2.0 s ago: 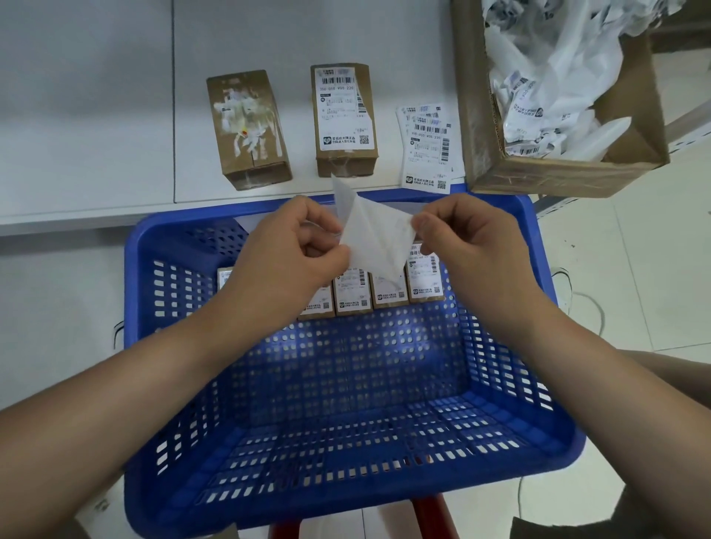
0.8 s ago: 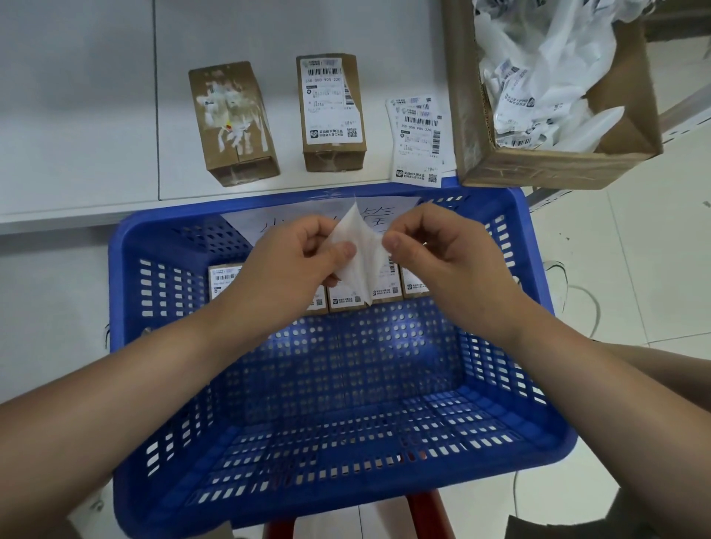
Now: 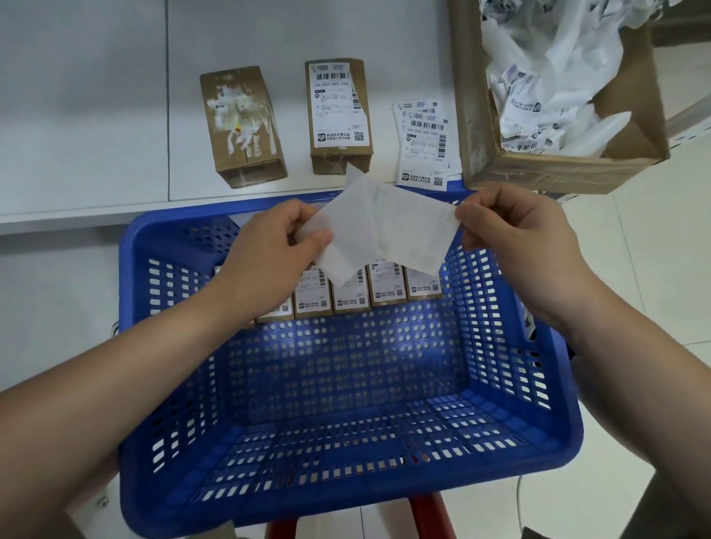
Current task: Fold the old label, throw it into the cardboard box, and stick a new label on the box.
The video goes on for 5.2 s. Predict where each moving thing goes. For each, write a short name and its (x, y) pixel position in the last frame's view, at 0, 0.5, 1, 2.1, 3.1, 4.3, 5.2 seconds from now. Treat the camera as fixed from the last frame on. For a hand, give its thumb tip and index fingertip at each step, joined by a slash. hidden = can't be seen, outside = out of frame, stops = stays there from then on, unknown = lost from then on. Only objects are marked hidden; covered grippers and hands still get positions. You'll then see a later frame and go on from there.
white shipping label: (414, 228) (427, 217) (442, 206) (477, 230) (473, 217) (341, 194) (361, 195)
white label backing paper: (344, 228) (336, 221) (324, 215) (594, 24) (530, 90) stops
left hand: (325, 226)/(327, 223) (312, 215)/(310, 221) (286, 217)/(288, 220) (556, 40)/(562, 35) (523, 49)/(498, 50) (325, 212)/(326, 216) (337, 206)/(339, 209)
right hand: (462, 207)/(458, 219) (484, 200)/(482, 211) (510, 190)/(506, 203) (498, 226)/(506, 235) (491, 219)/(498, 226) (350, 263)/(351, 257) (387, 212)/(383, 175)

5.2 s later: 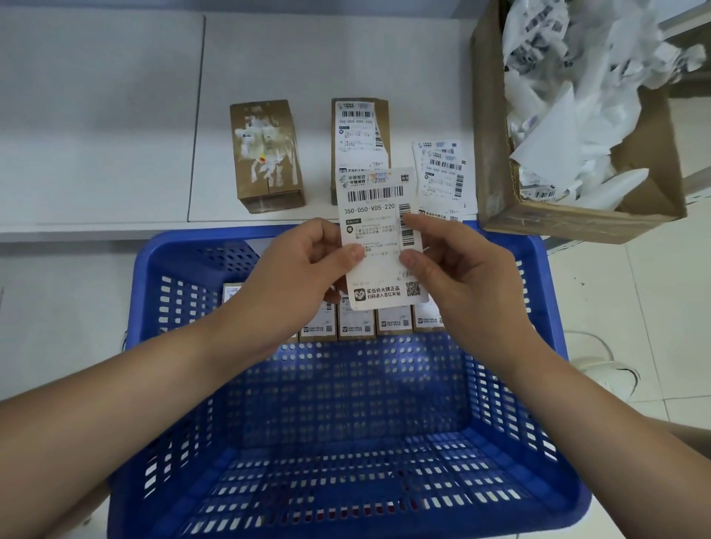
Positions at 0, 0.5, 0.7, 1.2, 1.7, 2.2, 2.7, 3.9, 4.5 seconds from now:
white shipping label: (381, 238) (378, 226) (390, 228) (387, 250) (391, 246) (411, 231) (402, 244) (345, 240) (325, 248)
small cardboard box with label residue: (267, 154) (267, 154) (267, 154) (267, 154) (277, 146) (268, 145) (287, 262) (329, 244) (311, 252)
left hand: (356, 247)/(358, 248) (345, 245)/(349, 235) (309, 207)/(309, 195) (264, 135)/(213, 150) (310, 144)/(258, 141) (273, 119)/(219, 97) (226, 223)/(231, 182) (290, 221)/(272, 170) (277, 239)/(257, 181)
right hand: (406, 256)/(405, 220) (403, 244)/(403, 207) (413, 245)/(414, 207) (410, 264)/(407, 232) (413, 262)/(411, 230) (432, 248)/(434, 215) (430, 280)/(438, 230) (375, 262)/(378, 217) (354, 270)/(353, 229)

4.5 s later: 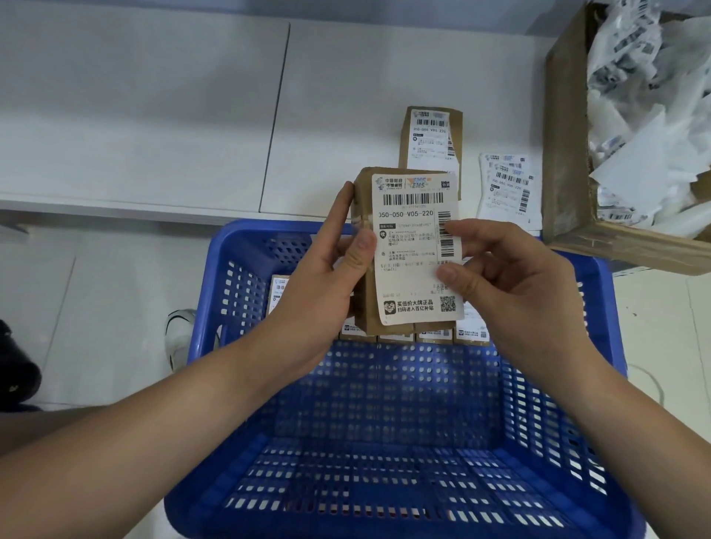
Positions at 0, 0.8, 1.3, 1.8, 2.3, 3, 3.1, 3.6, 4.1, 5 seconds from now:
white shipping label: (417, 248) (422, 248) (442, 253) (466, 253) (465, 257) (479, 292) (479, 295) (482, 292) (494, 308) (492, 247)
small cardboard box with label residue: (402, 250) (412, 250) (450, 252) (490, 250) (490, 252) (507, 290) (506, 293) (509, 290) (520, 304) (516, 249)
left hand: (373, 235)/(351, 179) (386, 235)/(360, 176) (408, 236)/(393, 169) (427, 227)/(421, 168) (444, 238)/(424, 168) (462, 256)/(463, 192) (463, 258)/(464, 194) (455, 258)/(464, 188) (465, 289)/(486, 207) (473, 305)/(445, 172)
right hand: (443, 272)/(447, 233) (446, 269)/(454, 229) (465, 256)/(504, 237) (467, 254)/(528, 244) (469, 256)/(540, 255) (476, 246)/(493, 222) (490, 227)/(494, 221) (467, 262)/(490, 217) (490, 227)/(520, 239) (498, 234)/(537, 155)

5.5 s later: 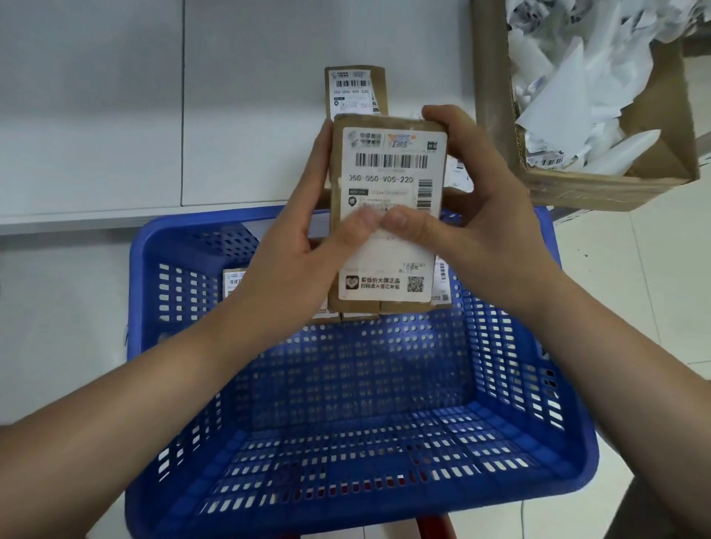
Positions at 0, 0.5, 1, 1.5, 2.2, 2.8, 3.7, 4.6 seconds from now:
white shipping label: (391, 214) (405, 236) (410, 245) (431, 255) (421, 252) (403, 239) (395, 227) (399, 225)
small cardboard box with label residue: (388, 214) (402, 236) (407, 247) (428, 255) (418, 253) (400, 241) (393, 229) (395, 226)
left hand: (376, 213)/(331, 114) (423, 316)/(358, 147) (421, 301)/(364, 146) (438, 318)/(389, 150) (427, 316)/(379, 152) (384, 230)/(361, 137) (378, 214)/(351, 126) (379, 224)/(335, 122)
right hand: (390, 207)/(423, 120) (418, 199)/(435, 147) (415, 228)/(440, 155) (464, 169)/(451, 186) (473, 168)/(447, 176) (402, 300)/(411, 153) (409, 315)/(425, 149) (433, 201)/(469, 139)

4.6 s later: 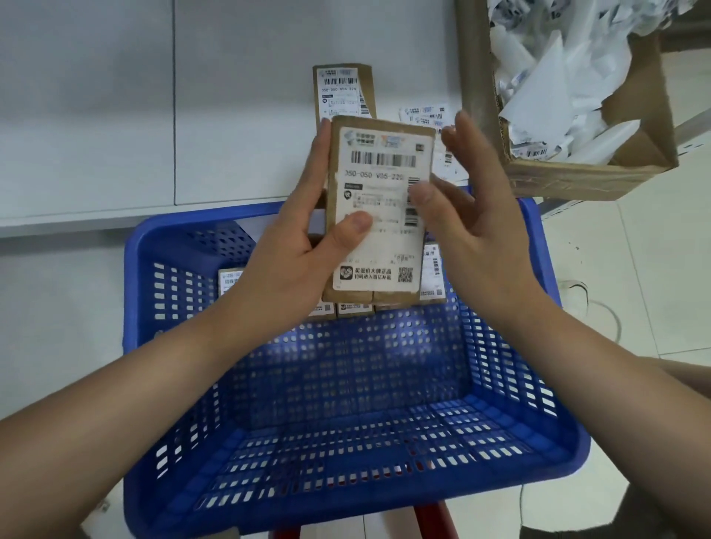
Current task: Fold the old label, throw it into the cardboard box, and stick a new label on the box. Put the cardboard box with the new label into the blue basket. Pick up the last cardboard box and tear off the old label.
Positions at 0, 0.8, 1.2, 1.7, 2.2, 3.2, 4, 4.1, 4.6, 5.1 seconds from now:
white shipping label: (382, 210) (373, 278) (334, 316) (306, 350) (250, 362) (244, 384) stops
small cardboard box with label residue: (379, 211) (365, 278) (329, 317) (304, 352) (248, 363) (244, 386) stops
small cardboard box with old label: (344, 97) (344, 97) (344, 97) (344, 97) (344, 97) (344, 97) (344, 97) (344, 97) (340, 118) (347, 206)
left hand: (364, 211)/(319, 113) (351, 286)/(343, 230) (253, 220)/(238, 180) (260, 211)/(250, 177) (257, 207)/(247, 178) (261, 210)/(252, 176) (310, 167)/(276, 127) (352, 141)/(298, 91) (379, 153)/(326, 86) (391, 274)/(322, 142)
right hand: (415, 188)/(449, 129) (339, 319)/(385, 242) (307, 353)/(349, 298) (286, 387)/(327, 334) (224, 397)/(266, 353) (252, 363)/(267, 343) (372, 240)/(377, 203) (386, 233)/(390, 191) (426, 230)/(427, 187) (382, 266)/(388, 175)

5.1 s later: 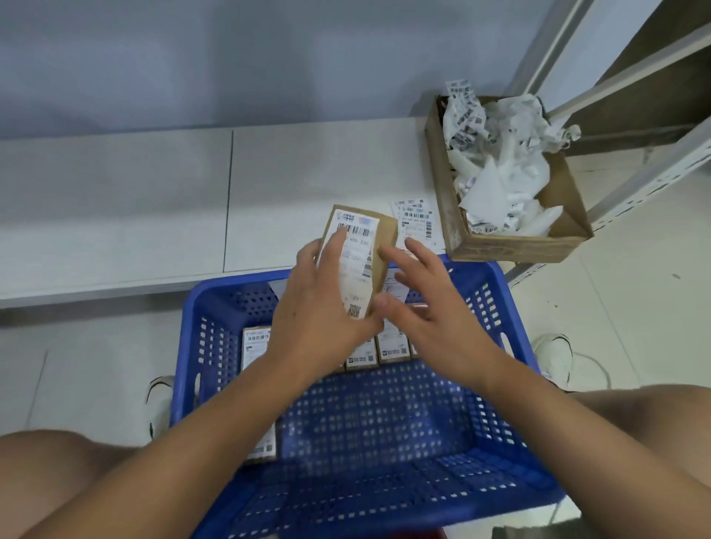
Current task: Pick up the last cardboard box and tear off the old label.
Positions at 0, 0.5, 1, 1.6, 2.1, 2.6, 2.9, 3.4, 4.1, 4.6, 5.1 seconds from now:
small cardboard box with old label: (355, 264) (368, 284) (375, 258) (360, 248) (353, 259) (353, 257) stops
left hand: (386, 307)/(340, 227) (393, 340)/(353, 244) (363, 272)/(344, 211) (356, 262)/(339, 204) (354, 274)/(337, 217) stops
right hand: (378, 296)/(380, 244) (378, 299)/(386, 251) (397, 266)/(396, 227) (362, 295)/(368, 242) (358, 298)/(360, 251) (358, 296)/(363, 249) (358, 289)/(361, 244) (359, 291)/(364, 244) (362, 298)/(356, 246) (366, 303)/(356, 247) (361, 301)/(356, 249)

